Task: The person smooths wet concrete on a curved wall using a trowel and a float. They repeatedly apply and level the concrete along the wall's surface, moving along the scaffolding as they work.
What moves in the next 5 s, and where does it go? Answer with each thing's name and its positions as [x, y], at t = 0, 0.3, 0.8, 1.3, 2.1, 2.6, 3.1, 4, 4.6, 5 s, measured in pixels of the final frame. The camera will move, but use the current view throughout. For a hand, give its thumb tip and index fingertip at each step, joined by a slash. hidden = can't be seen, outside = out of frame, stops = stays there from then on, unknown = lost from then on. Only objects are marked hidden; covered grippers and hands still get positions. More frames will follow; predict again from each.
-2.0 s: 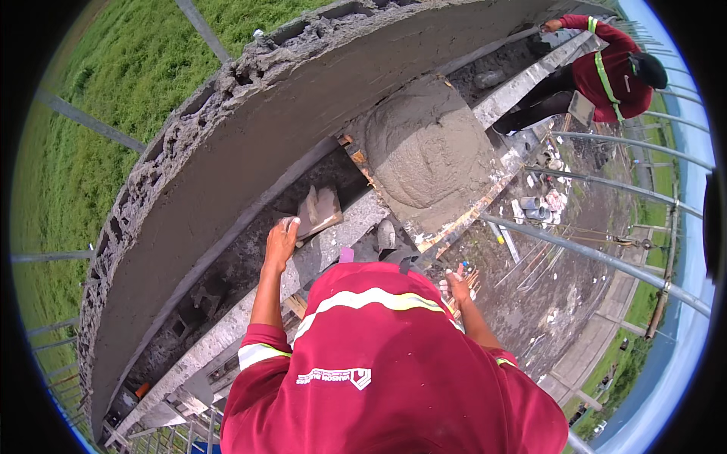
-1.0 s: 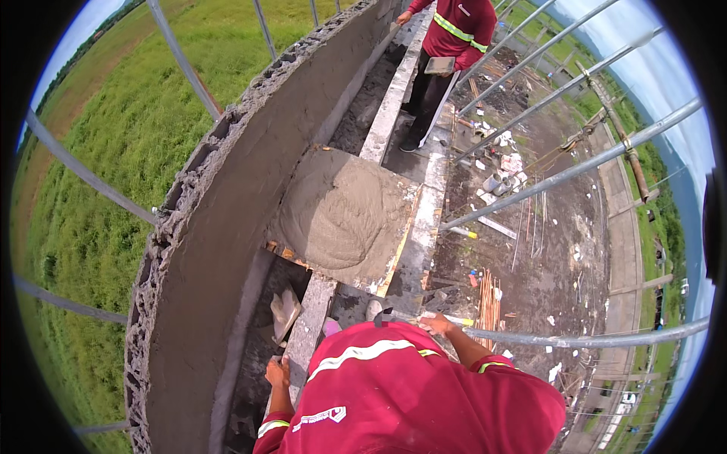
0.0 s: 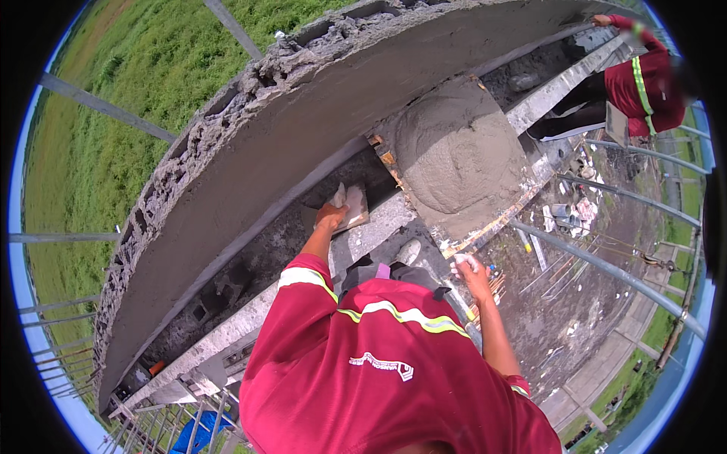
rectangular wooden float: [350, 208] [351, 210] [350, 217] [351, 217] [425, 196] [448, 172] [492, 209] [509, 248] [511, 247] [513, 241]
pointed metal trowel: [314, 222] [314, 222] [314, 222] [314, 222] [315, 221] [337, 192] [371, 163] [396, 163] [424, 164] [388, 177]
left hand: [346, 207]/[333, 212] [340, 212]/[328, 214] [343, 225]/[334, 232] [358, 229]/[348, 232] [310, 247]/[307, 254] [321, 243]/[315, 236] [366, 199]/[361, 201] [397, 196]/[390, 198] [424, 193]/[415, 191] [399, 207]/[400, 211]
right hand: [459, 261]/[455, 258] [411, 230]/[405, 226] [349, 213]/[354, 203] [351, 201]/[357, 200] [445, 196]/[428, 196] [458, 168]/[446, 161] [490, 210]/[478, 202] [516, 262]/[512, 255] [512, 250]/[505, 245] [514, 247]/[505, 242]

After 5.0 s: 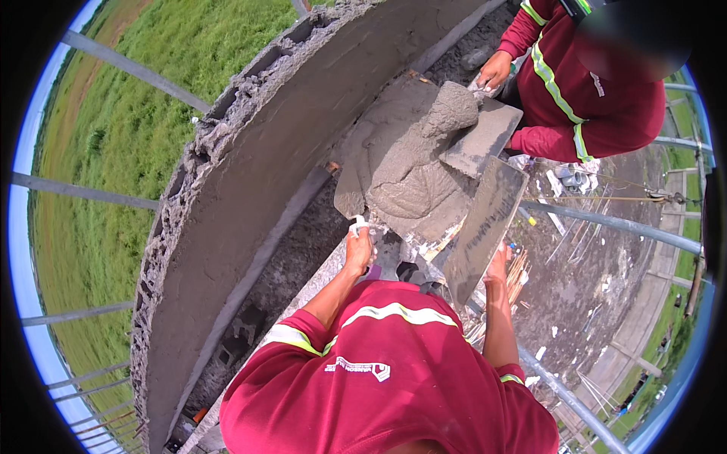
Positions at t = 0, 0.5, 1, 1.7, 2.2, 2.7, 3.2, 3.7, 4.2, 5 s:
rectangular wooden float: [486, 230] [481, 225] [402, 218] [332, 232] stops
pointed metal trowel: [350, 200] [404, 173] [324, 210] [304, 247] stops
left hand: [367, 225]/[370, 228] [404, 211]/[396, 209] [335, 246]/[335, 248] [311, 278]/[310, 283] [318, 279]/[313, 281] [306, 268]/[306, 278] stops
right hand: [489, 236]/[481, 232] [484, 227]/[475, 226] [416, 215]/[419, 209] [336, 241]/[341, 236] [316, 192]/[319, 187] [363, 240]/[362, 227] [457, 247]/[455, 249] unknown

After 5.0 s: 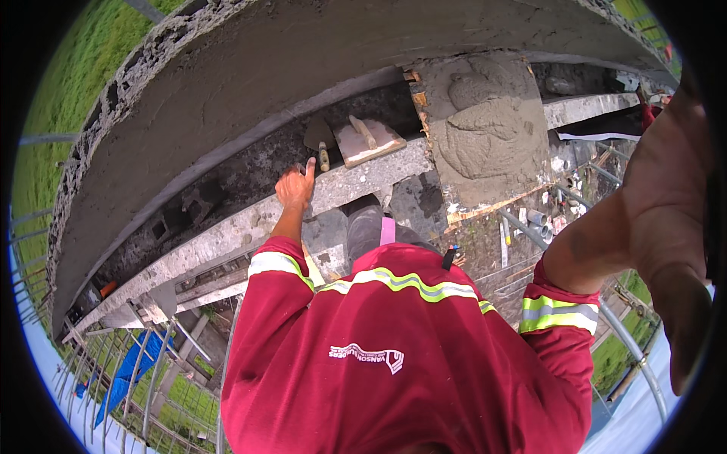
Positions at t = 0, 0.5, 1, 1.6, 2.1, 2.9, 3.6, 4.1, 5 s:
left hand: [312, 162]/[298, 173] [313, 161]/[298, 172] [313, 161]/[299, 173] [313, 162]/[299, 171] [313, 161]/[298, 172] [313, 162]/[299, 173] [313, 161]/[300, 173] [314, 162]/[302, 174] [321, 137]/[326, 148]

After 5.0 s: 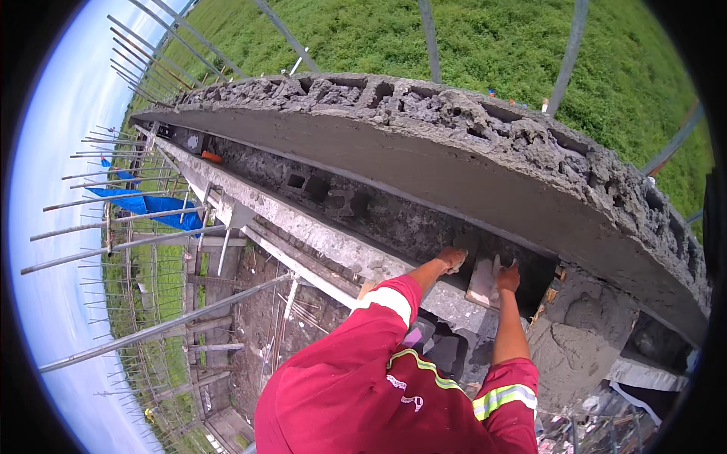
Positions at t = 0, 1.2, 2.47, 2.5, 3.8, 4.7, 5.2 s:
rectangular wooden float: [490, 281] [531, 306] [544, 425] [551, 415] [577, 342] [580, 344] [568, 352]
pointed metal trowel: [463, 246] [472, 273] [551, 307] [540, 304] [486, 268] [480, 271] [472, 260]
left hand: [467, 251]/[463, 262] [448, 290]/[438, 281] [521, 318]/[514, 313] [515, 315]/[505, 314] [498, 271]/[490, 278] [496, 273]/[486, 279] [487, 265]/[484, 270]
right hand: [498, 263]/[516, 259] [545, 316]/[534, 311] [548, 397]/[543, 386] [554, 390]/[549, 380] [580, 354]/[572, 347] [579, 360]/[573, 353] [580, 349]/[572, 346]

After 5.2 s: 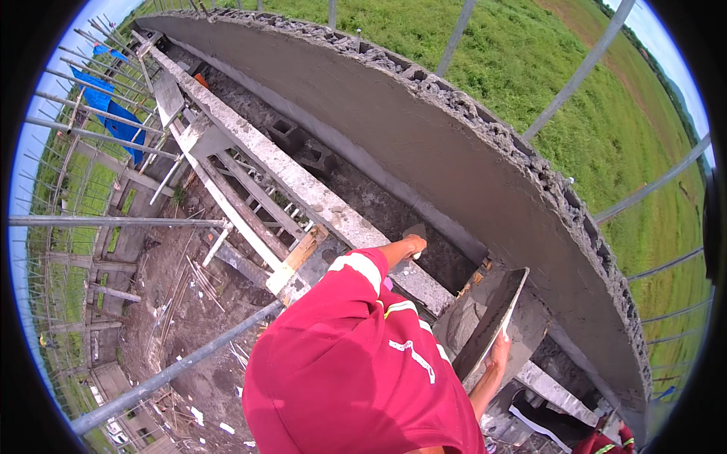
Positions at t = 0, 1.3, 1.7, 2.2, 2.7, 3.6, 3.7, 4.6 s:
rectangular wooden float: [491, 326] [464, 296] [507, 368] [491, 363] [492, 374] [494, 341] [490, 319] [264, 243]
pointed metal trowel: [415, 236] [408, 218] [487, 341] [492, 354] [513, 327] [469, 294] [463, 294] [451, 271]
left hand: [423, 248]/[419, 252] [364, 244]/[356, 247] [429, 314]/[439, 306] [439, 314]/[451, 314] [438, 314]/[439, 310] [455, 302]/[447, 305] [451, 292]/[445, 290] [256, 250]/[264, 252]
right hand: [502, 324]/[493, 323] [471, 290]/[462, 294] [509, 358]/[504, 347] [476, 382]/[474, 371] [496, 363]/[494, 352] [501, 346]/[493, 344] [494, 327]/[490, 327] [352, 50]/[364, 39]

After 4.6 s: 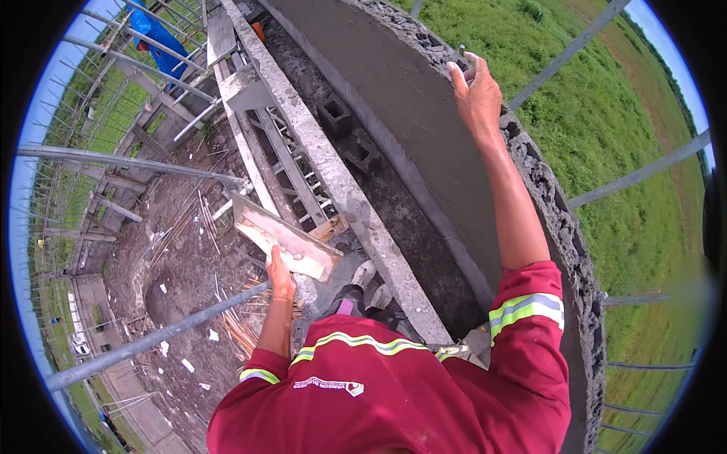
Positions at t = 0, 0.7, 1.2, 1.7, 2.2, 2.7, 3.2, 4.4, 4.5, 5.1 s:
rectangular wooden float: [285, 238] [266, 332] [261, 324] [224, 259] [195, 189] [186, 154] [168, 154] [153, 112] [150, 106] [183, 24]
left hand: [274, 245]/[282, 248] [260, 329]/[259, 339] [258, 322]/[253, 327] [222, 256]/[218, 258] [193, 190]/[191, 192] [184, 154]/[183, 155] [167, 152]/[166, 157] [150, 111]/[150, 116] [149, 105]/[147, 109] [180, 25]/[180, 28]
right hand: [451, 70]/[467, 59] [478, 47]/[490, 47] [490, 58]/[502, 61] [508, 73]/[521, 82] [543, 101]/[554, 117] outside outside outside outside outside

